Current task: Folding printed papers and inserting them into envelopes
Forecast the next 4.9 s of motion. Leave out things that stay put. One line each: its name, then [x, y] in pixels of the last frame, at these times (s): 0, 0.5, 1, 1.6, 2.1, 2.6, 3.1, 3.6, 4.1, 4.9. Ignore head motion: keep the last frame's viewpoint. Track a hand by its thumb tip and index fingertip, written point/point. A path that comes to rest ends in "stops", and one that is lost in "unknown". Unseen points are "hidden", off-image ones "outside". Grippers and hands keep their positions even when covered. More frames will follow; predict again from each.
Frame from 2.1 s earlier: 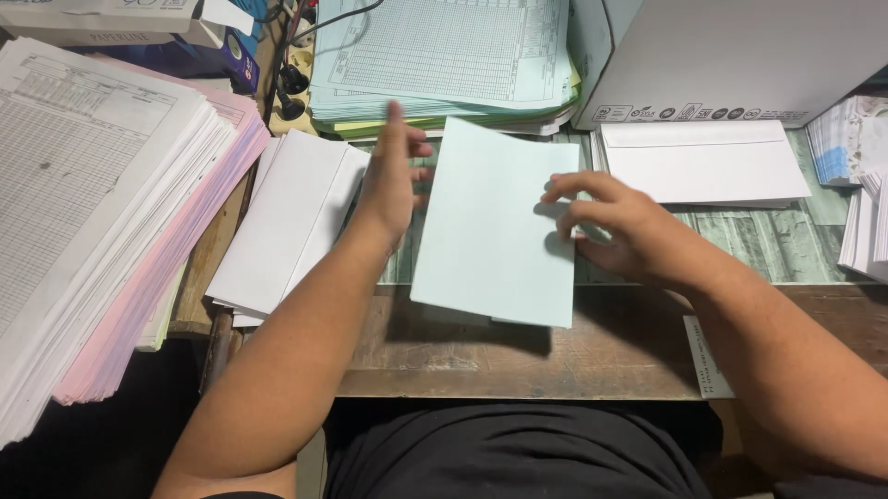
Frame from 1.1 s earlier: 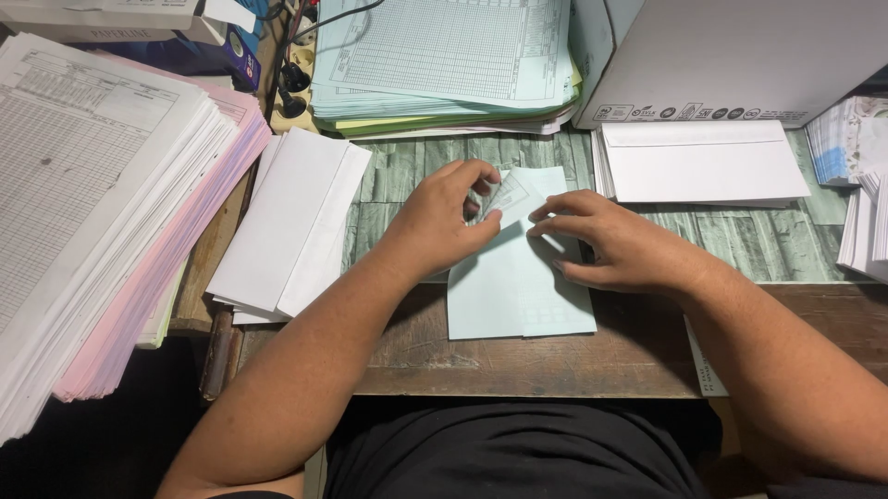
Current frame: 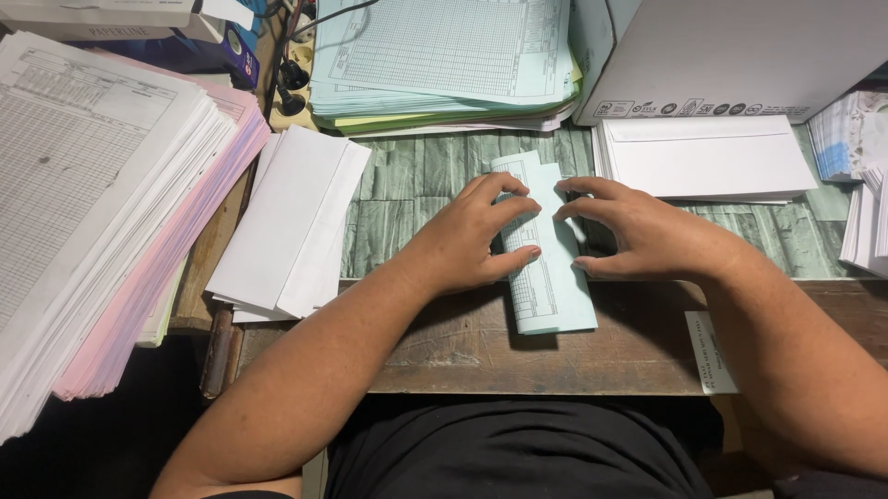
light green printed sheet: [544, 245] [542, 245] [541, 246] [537, 246] [533, 247] [533, 248] [532, 248] stops
left hand: [531, 252]/[535, 212] [533, 252]/[533, 209] [537, 256]/[533, 213] [539, 256]/[538, 209] [539, 257]/[538, 210] [541, 257]/[539, 210] [539, 260]/[538, 211] [546, 262]/[541, 210] [541, 260]/[538, 209] [520, 342]/[500, 191]
right hand: [574, 268]/[557, 216] [577, 269]/[565, 216] [579, 279]/[564, 215] [572, 280]/[559, 196] [570, 280]/[562, 201] [567, 281]/[561, 204] [566, 281]/[561, 206] [575, 279]/[554, 213] [555, 276]/[549, 202] [552, 279]/[549, 201]

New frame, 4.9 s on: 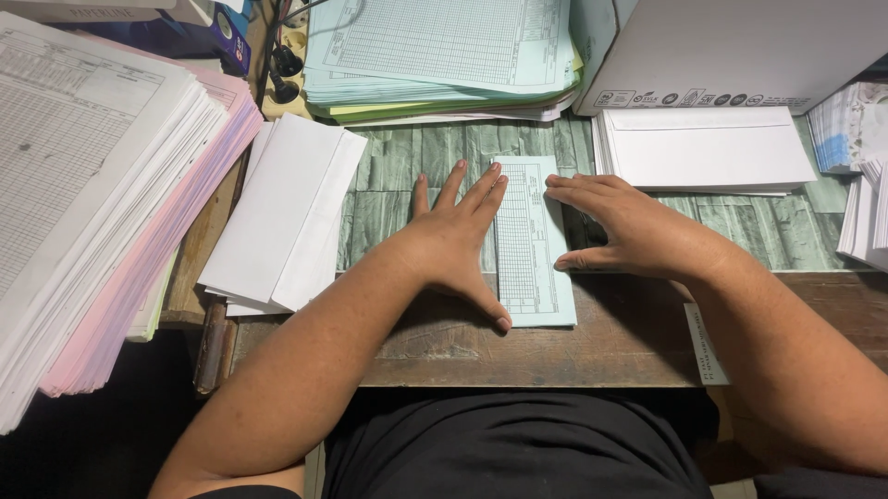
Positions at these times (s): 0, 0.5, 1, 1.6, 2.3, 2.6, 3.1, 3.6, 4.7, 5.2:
light green printed sheet: [533, 241] [537, 238] [538, 239] [565, 234] [553, 246] [553, 246] [553, 246] [553, 246] [553, 246] [545, 256]
white envelope: [708, 146] [708, 146] [708, 146] [708, 146] [706, 148] [701, 148] [546, 201] [551, 215] [552, 198] [491, 167]
left hand: [519, 335]/[499, 182] [574, 324]/[564, 207] [557, 250]/[500, 164] [559, 319]/[523, 209] [553, 282]/[536, 192] [555, 280]/[535, 192] [550, 198]/[536, 217] [559, 223]/[529, 193] [528, 225]/[488, 103] [481, 173]/[440, 104]
right hand: [552, 271]/[549, 193] [552, 270]/[548, 193] [552, 273]/[548, 197] [554, 269]/[552, 197] [682, 179]/[673, 177] [683, 178]/[676, 173] [584, 201]/[593, 121] [538, 250]/[539, 170] [545, 216]/[550, 196] [557, 260]/[524, 237]

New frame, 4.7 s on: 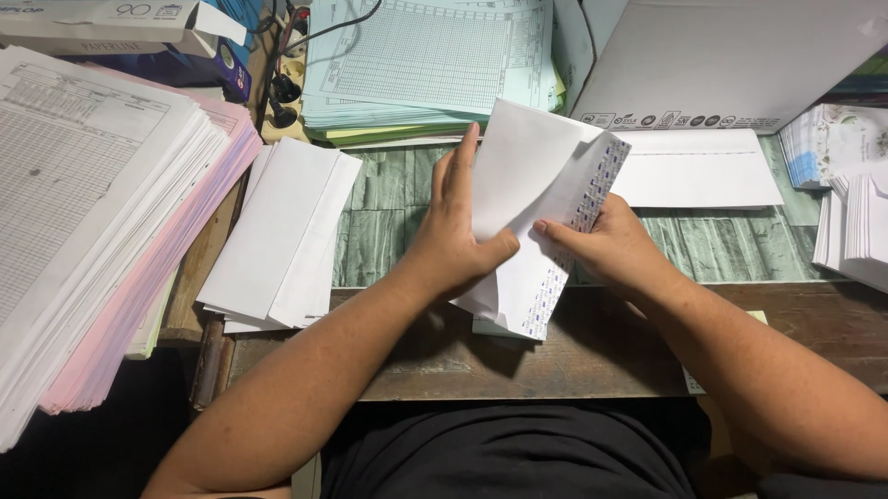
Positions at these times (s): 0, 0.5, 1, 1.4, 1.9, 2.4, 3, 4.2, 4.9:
light green printed sheet: [493, 324] [525, 269] [546, 300] [632, 200] [582, 195] [556, 212] [555, 210] hidden hidden
white envelope: [534, 215] [477, 186] [481, 196] [471, 188] [484, 187] [486, 189] [495, 188] [526, 229] [499, 211]
left hand: [513, 241]/[473, 127] [468, 192]/[429, 128] [478, 207]/[431, 130] [487, 199]/[419, 123] [499, 211]/[437, 125] [508, 219]/[438, 119] [510, 231]/[448, 124] [528, 242]/[505, 144] [508, 204]/[460, 121]
right hand: [530, 232]/[535, 213] [543, 275]/[511, 252] [553, 298]/[538, 269] [703, 197]/[569, 142] [601, 190]/[596, 182] [553, 208]/[544, 211] [555, 212]/[555, 186] [552, 208]/[530, 210] [603, 178]/[532, 207]

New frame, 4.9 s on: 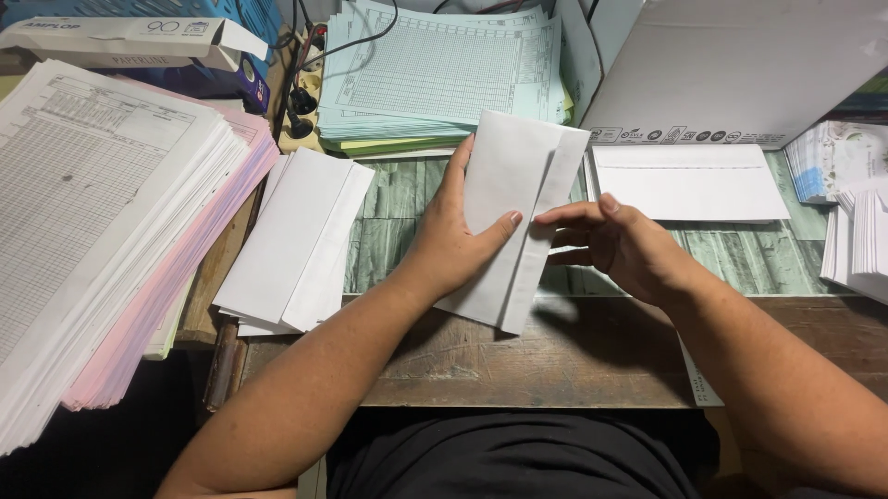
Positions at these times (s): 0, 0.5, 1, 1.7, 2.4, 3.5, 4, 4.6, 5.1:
white envelope: [509, 222] [446, 196] [305, 231] [300, 229] [290, 238] stops
light green printed sheet: [447, 67] [447, 67] [447, 67] [447, 65] [488, 166] [535, 277] [529, 259] [493, 257] [488, 257]
left hand: [518, 215]/[472, 135] [459, 253]/[450, 124] [341, 265]/[291, 181] [348, 254]/[287, 182] [360, 203]/[358, 173] [502, 323]/[514, 258] [503, 294]/[516, 238] [486, 290]/[498, 231] [497, 288]/[497, 228]
right hand: [610, 192]/[541, 219] [570, 255]/[519, 211] [572, 138]/[551, 123] [550, 116]/[550, 121] [615, 230]/[615, 215] [624, 191]/[636, 156] [631, 196]/[635, 157] [555, 281]/[551, 256] [545, 291]/[529, 259]

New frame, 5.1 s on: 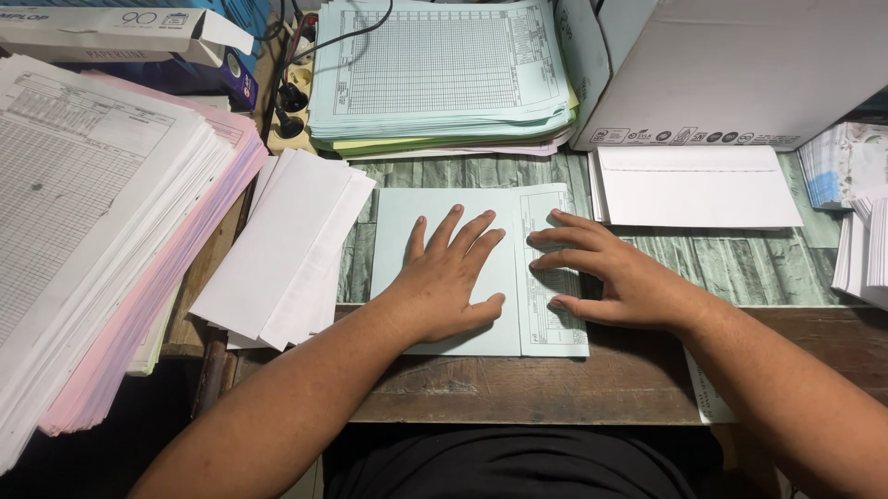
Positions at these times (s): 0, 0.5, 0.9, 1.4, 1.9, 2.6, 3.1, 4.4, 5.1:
left hand: [497, 301]/[497, 235] [519, 314]/[500, 236] [520, 313]/[501, 235] [521, 312]/[502, 236] [523, 321]/[515, 239] [527, 349]/[516, 240] stops
right hand: [547, 304]/[531, 270] [551, 306]/[533, 271] [546, 316]/[528, 271] [540, 324]/[522, 270] [539, 323]/[520, 268] [534, 334]/[521, 251] [535, 335]/[520, 252] [536, 319]/[559, 234] [561, 297]/[551, 230]

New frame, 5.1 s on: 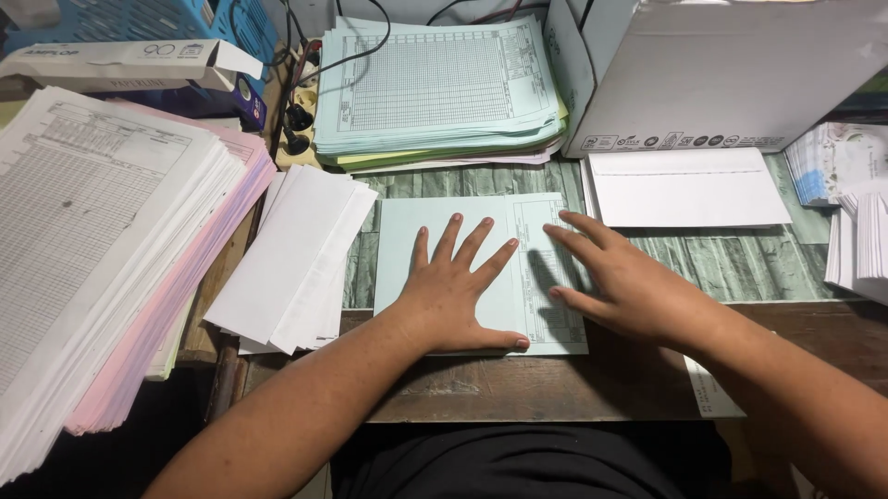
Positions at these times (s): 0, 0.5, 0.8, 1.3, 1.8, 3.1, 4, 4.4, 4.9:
light green printed sheet: [488, 274] [492, 267] [544, 168] [496, 255] [511, 263] [486, 274] [481, 279] stops
left hand: [528, 347]/[514, 244] [535, 336]/[508, 219] [528, 277]/[468, 164] [524, 322]/[521, 250] [509, 318]/[518, 265] [501, 292]/[493, 238] [499, 296]/[485, 239] [498, 301]/[484, 239] [499, 310]/[484, 239]
right hand: [558, 297]/[546, 233] [555, 266]/[591, 172] [601, 218]/[624, 171] [593, 289]/[556, 279] [571, 266]/[569, 211] [534, 296]/[532, 241] [531, 303]/[531, 245] [531, 307]/[532, 246] [532, 312]/[532, 248]

